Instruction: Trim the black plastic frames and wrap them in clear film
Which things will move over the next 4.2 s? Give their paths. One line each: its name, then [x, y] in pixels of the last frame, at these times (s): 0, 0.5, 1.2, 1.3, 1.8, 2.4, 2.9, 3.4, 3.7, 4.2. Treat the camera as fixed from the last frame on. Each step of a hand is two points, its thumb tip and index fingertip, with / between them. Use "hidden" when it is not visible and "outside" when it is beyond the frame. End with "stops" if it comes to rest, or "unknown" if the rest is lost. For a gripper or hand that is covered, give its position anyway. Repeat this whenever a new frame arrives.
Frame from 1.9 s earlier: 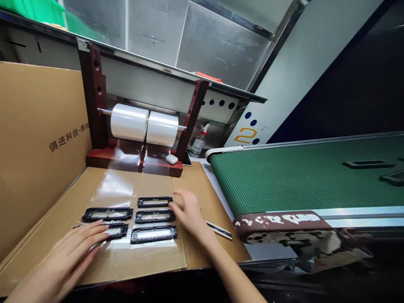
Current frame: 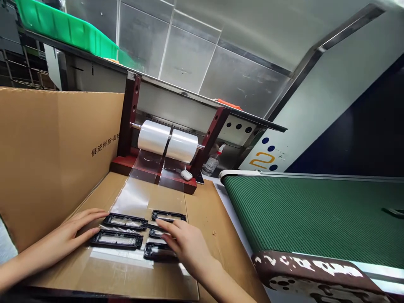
metal craft knife: [158, 229] [112, 210] [110, 203] [111, 202] [132, 212] [169, 218] [186, 217] [214, 225] [233, 230] [188, 247]
left hand: [98, 227]/[109, 213] [98, 232]/[109, 214] [99, 232]/[111, 215] [100, 232]/[111, 215] [97, 233]/[108, 215] [151, 230]/[156, 212] [152, 228]/[156, 210] [151, 227]/[155, 210] [151, 233]/[156, 214] [147, 248]/[155, 222]
right hand: [164, 235]/[157, 223] [127, 228]/[120, 220] [138, 228]/[128, 223] [143, 229]/[132, 224] [164, 230]/[154, 226] [172, 222]/[164, 218] [179, 222]/[171, 220] [202, 225]/[195, 223] [209, 230]/[199, 225] [170, 240]/[161, 234]

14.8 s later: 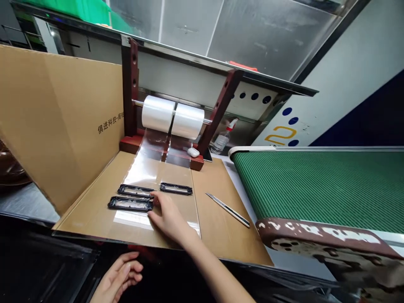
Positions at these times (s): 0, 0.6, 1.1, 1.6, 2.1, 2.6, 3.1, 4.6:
black plastic frame: [131, 204] [122, 256] outside outside outside outside outside hidden
left hand: [128, 261]/[137, 255] [119, 268]/[126, 256] outside/[110, 288] outside outside outside outside [122, 193]/[125, 182]
right hand: [151, 213]/[149, 194] [148, 274]/[149, 249] outside/[125, 297] outside [143, 288]/[142, 279] [141, 292]/[142, 280] [142, 297]/[142, 284] [147, 201]/[147, 182]

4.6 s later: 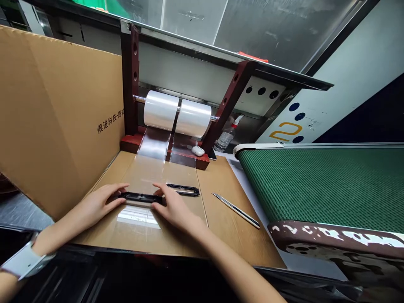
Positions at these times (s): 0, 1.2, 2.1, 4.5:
black plastic frame: [139, 198] [130, 247] [127, 248] [122, 243]
left hand: [126, 198]/[128, 185] [100, 256]/[104, 254] [95, 261]/[95, 268] [164, 235]/[163, 219]
right hand: [153, 206]/[152, 185] [148, 260]/[143, 231] [150, 256]/[147, 244] [190, 195]/[189, 181]

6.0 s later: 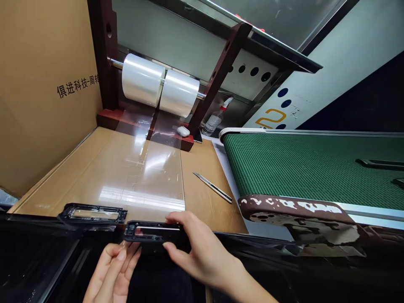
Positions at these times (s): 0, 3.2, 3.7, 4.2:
black plastic frame: [399, 183] [399, 183] outside hidden
right hand: [170, 242]/[167, 220] [355, 190]/[345, 179] outside unknown

